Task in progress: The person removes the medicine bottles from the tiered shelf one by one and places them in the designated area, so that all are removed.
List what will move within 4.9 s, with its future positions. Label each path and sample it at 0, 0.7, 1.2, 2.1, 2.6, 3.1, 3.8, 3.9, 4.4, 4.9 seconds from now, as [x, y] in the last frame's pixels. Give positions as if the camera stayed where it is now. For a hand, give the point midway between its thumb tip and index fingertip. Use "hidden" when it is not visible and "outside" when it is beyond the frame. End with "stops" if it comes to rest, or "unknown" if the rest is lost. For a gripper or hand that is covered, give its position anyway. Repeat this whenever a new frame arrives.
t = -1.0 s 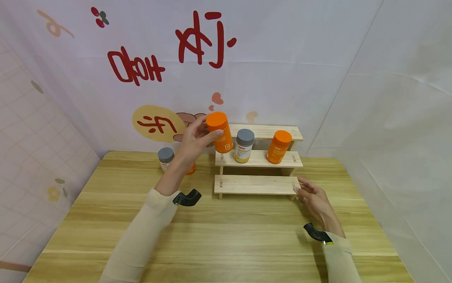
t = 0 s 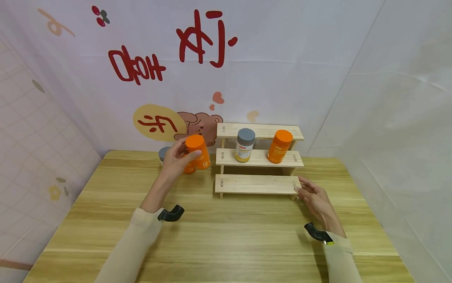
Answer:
orange medicine bottle: [198, 153] [188, 164] [185, 173] [184, 177] stops
left hand: [197, 144] [187, 158] [183, 167] [183, 172] [182, 171] [181, 163] [187, 150] [191, 149] [210, 147] [226, 142]

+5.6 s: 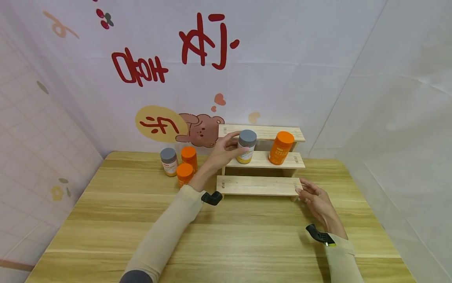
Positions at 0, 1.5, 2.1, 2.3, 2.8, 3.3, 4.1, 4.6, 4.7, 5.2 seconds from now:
white medicine bottle with gray cap: [246, 147] [241, 148] [230, 148] [225, 149] [215, 152] [201, 154] [176, 158] [162, 163] [159, 164] [159, 172]
left hand: [245, 140] [243, 139] [230, 142] [225, 142] [213, 146] [199, 148] [172, 152] [157, 157] [156, 159] [156, 167]

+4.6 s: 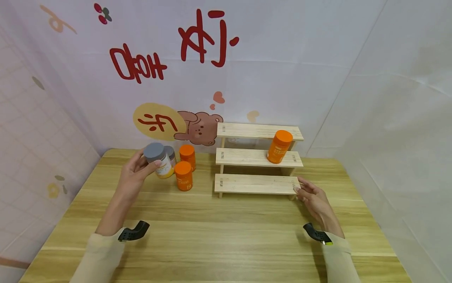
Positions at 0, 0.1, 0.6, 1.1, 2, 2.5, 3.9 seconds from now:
white medicine bottle with gray cap: [160, 160] [157, 162] [157, 170] [161, 177] stops
left hand: [155, 155] [154, 156] [154, 164] [158, 171] [157, 171] [161, 162] [204, 151]

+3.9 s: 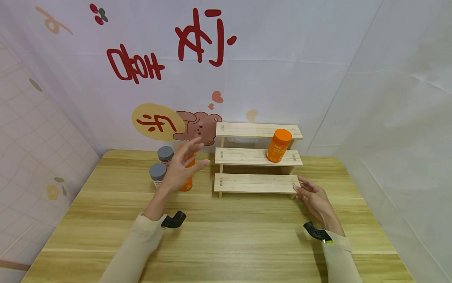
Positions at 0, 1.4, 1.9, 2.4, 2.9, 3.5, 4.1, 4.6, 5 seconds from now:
orange medicine bottle: [278, 145] [278, 145] [278, 145] [278, 145] [279, 146] [279, 146] [274, 148] [267, 148] [254, 149]
left hand: [203, 151] [245, 145] [258, 144] [270, 143] [281, 141] [281, 140] [277, 143] [269, 142] [256, 145]

